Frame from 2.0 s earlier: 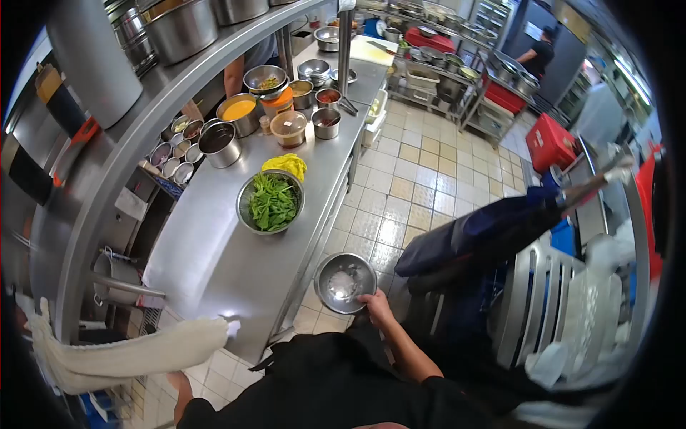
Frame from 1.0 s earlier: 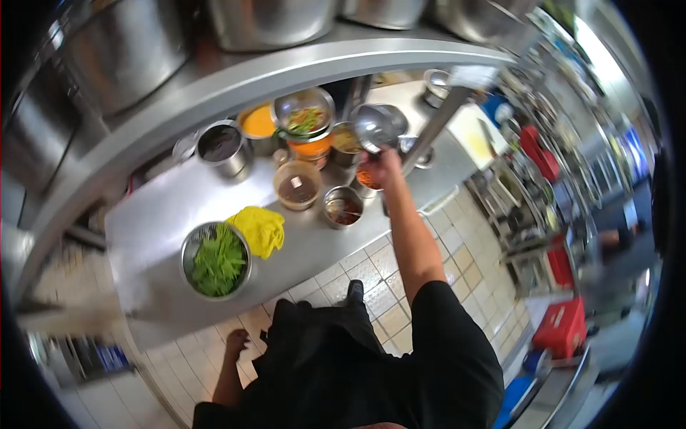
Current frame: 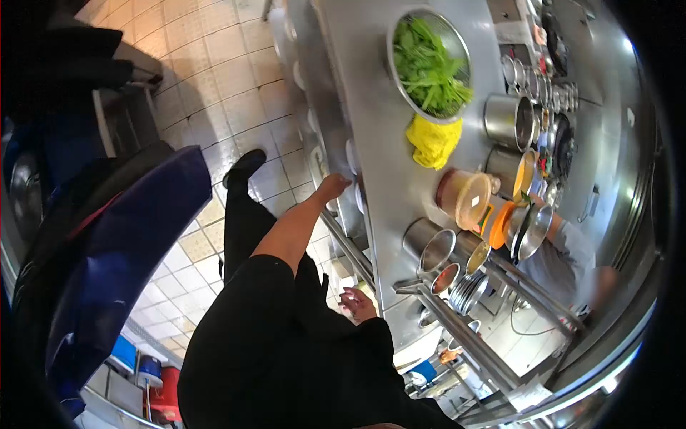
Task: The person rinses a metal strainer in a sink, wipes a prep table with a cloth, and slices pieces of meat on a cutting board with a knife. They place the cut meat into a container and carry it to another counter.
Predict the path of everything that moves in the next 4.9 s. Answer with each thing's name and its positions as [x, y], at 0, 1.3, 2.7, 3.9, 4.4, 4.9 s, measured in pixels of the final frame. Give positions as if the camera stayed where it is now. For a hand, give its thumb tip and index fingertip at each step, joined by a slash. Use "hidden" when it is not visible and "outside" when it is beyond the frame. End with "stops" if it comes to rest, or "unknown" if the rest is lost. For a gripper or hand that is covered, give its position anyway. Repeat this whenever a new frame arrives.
white square dish: hidden [326, 239] [414, 350] hidden hidden hidden
large steel bowl: hidden hidden hidden hidden [58, 300] [65, 323]
left hand: [342, 187]/[347, 186] [312, 244]/[308, 244] [204, 360]/[202, 354] [144, 355]/[147, 353] [93, 345]/[93, 339] [122, 350]/[126, 346]
right hand: [344, 298]/[344, 290] [347, 326]/[346, 318] [397, 349]/[396, 346] [39, 218]/[40, 211] [71, 315]/[71, 307] [75, 333]/[70, 321]

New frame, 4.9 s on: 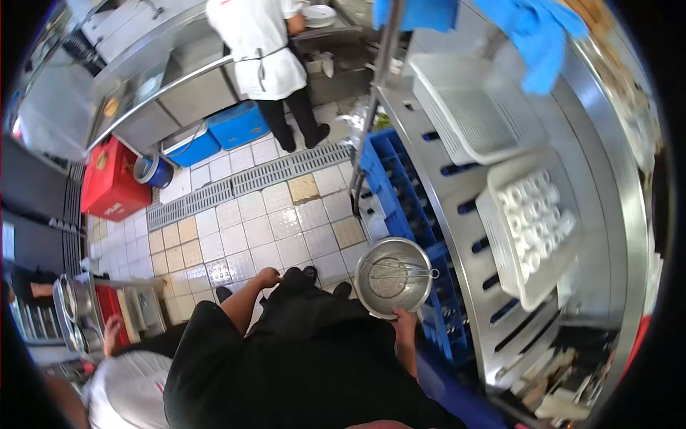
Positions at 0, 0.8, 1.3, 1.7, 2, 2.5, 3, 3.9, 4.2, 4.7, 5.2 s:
large steel bowl: [393, 278] [250, 148] [210, 87] [192, 55] [199, 52] [229, 37] [253, 33] [253, 27] [247, 33] [232, 37] [202, 86]
metal tongs: [401, 271] [401, 271] [401, 271] [401, 271] [202, 38] [182, 40] [187, 64] [244, 15] [238, 17] [208, 39] [187, 72]
left hand: [284, 282]/[278, 278] [211, 200]/[213, 202] [189, 128]/[192, 132] [169, 77]/[169, 78] [200, 44]/[200, 39] [183, 40]/[184, 43] [185, 65]/[184, 67] [249, 13]/[248, 14] [242, 16]/[243, 18] [214, 35]/[216, 37] [192, 70]/[195, 72]
right hand: [395, 308]/[400, 297] [266, 162]/[267, 161] [224, 87]/[225, 90] [202, 54]/[202, 58] [205, 52]/[206, 54] [226, 42]/[227, 45] [253, 36]/[258, 37] [255, 26]/[264, 25] [253, 33]/[259, 26] [238, 45]/[245, 35] [200, 102]/[207, 102]

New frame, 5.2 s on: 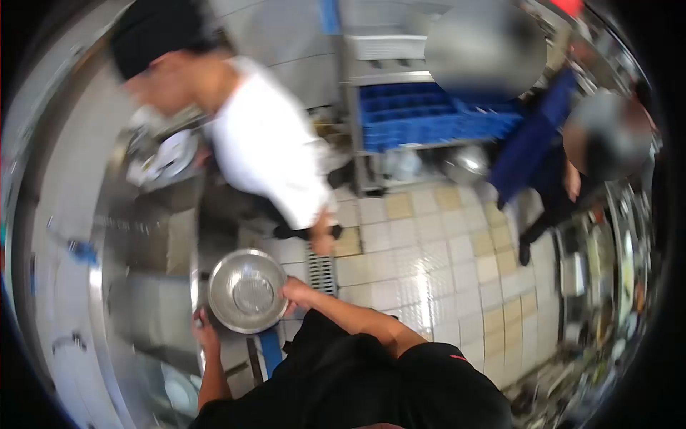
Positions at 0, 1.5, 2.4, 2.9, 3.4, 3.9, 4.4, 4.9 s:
large steel bowl: [249, 291] [568, 157] [522, 78] [502, 49] [496, 37] [495, 29] [480, 19] [468, 9]
metal tongs: [199, 321] [464, 94] [464, 94] [464, 94] [464, 94] hidden hidden hidden
colander of leafy greens: hidden [590, 99] [578, 89] [556, 61] [524, 24] [498, 8] [481, 9] [466, 4]
left hand: [201, 311]/[203, 311] [556, 161]/[554, 162] [521, 84]/[519, 86] [502, 52]/[500, 54] [493, 37]/[492, 38] [489, 23]/[490, 25] [475, 17]/[475, 18] [467, 10]/[466, 12]
right hand: [279, 295]/[274, 290] [579, 165]/[577, 167] [580, 117]/[577, 119] [565, 96]/[563, 99] [527, 50]/[526, 51] [503, 22]/[503, 25] [507, 31]/[507, 33] [519, 52]/[519, 55]

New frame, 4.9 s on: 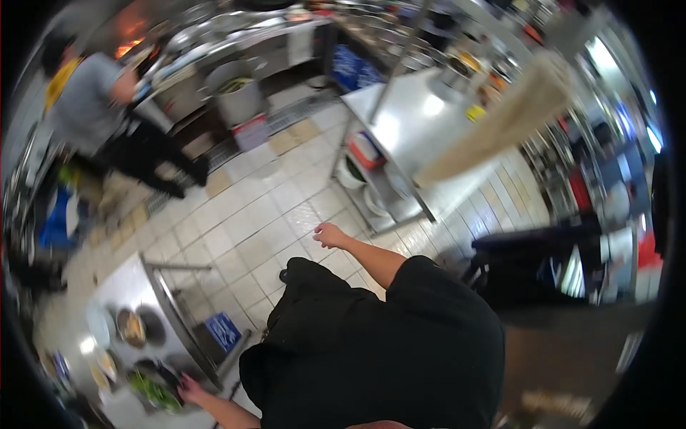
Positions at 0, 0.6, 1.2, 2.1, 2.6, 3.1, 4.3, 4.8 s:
yellow cloth: [475, 112] [475, 112] [475, 112] [482, 115] [484, 123] [528, 125] [547, 104] [549, 95]
left hand: [175, 385]/[176, 381] [258, 300]/[253, 294] [478, 189]/[474, 189] [475, 116]/[475, 116] [472, 129]/[469, 119] [517, 137]/[516, 128] [532, 113]/[530, 105] [536, 109]/[534, 103]
right hand: [314, 237]/[316, 235] [419, 285]/[420, 287] [470, 292]/[468, 292] [511, 249]/[509, 249] [522, 226]/[520, 227] [522, 203]/[520, 205] [551, 158]/[549, 160] [533, 103]/[531, 104]

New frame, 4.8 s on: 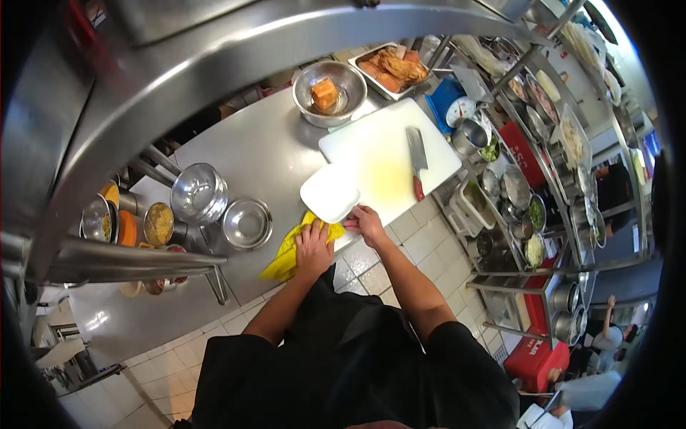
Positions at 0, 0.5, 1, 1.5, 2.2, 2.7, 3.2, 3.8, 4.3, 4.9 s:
white square dish: [329, 193] [315, 165] stops
yellow cloth: [300, 246] [317, 223] [349, 207] stops
red-handled cleaver: [417, 159] [417, 159] [423, 153] [440, 166] [434, 183] [444, 179] [448, 177] [407, 157] [399, 156] [401, 161]
perforated steel strainer: [329, 91] [329, 91] [329, 96] [327, 93] [403, 129] [333, 82] [328, 91] stops
roast pork slab: [325, 93] [325, 93] [326, 94] [325, 95] [417, 149] [416, 144] [414, 147] [421, 154] [421, 154] [426, 159]
left hand: [333, 242]/[326, 222] [343, 220]/[336, 212] [311, 109]/[293, 113] [300, 102]/[298, 103] [385, 131]/[385, 128] [330, 91]/[325, 92] [404, 140]/[393, 140] [404, 169]/[397, 166] [407, 169]/[397, 164] [409, 174]/[400, 170]
right hand: [354, 207]/[350, 209] [355, 176]/[358, 172] [428, 181]/[431, 167] [450, 189]/[450, 180] [452, 189]/[446, 189] [460, 204]/[456, 198] [462, 194]/[458, 202] [430, 175]/[424, 178] [419, 173]/[419, 185] [423, 177]/[422, 189]

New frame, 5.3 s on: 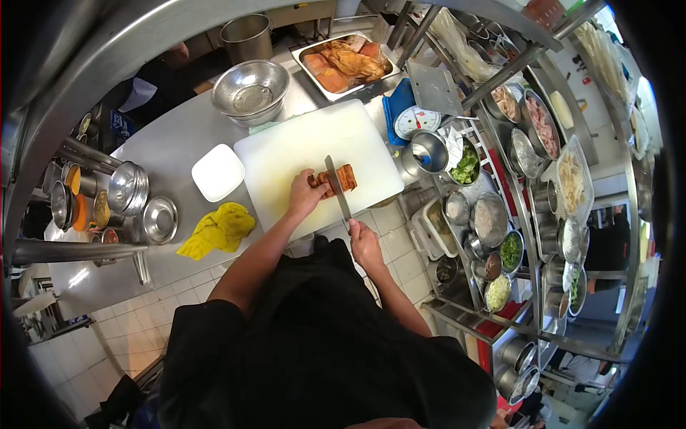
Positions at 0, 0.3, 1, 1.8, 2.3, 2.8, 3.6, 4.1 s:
red-handled cleaver: [339, 191] [330, 184] [349, 184] [331, 159] [346, 200] [341, 187] [294, 185] [281, 175]
roast pork slab: [333, 181] [334, 181] [337, 179] [346, 173] stops
left hand: [324, 187]/[311, 173] [324, 187]/[316, 174] [325, 183]/[318, 170] [336, 186]/[331, 172] [295, 208]/[277, 193] [293, 199]/[281, 174] [296, 201]/[288, 185] [292, 201]/[285, 191]
right hand: [355, 220]/[353, 232] [345, 208]/[347, 219] [367, 215]/[362, 229] [345, 184]/[345, 195] [371, 227]/[368, 247] [360, 208]/[362, 225] [322, 201]/[325, 206] [301, 190]/[309, 194]

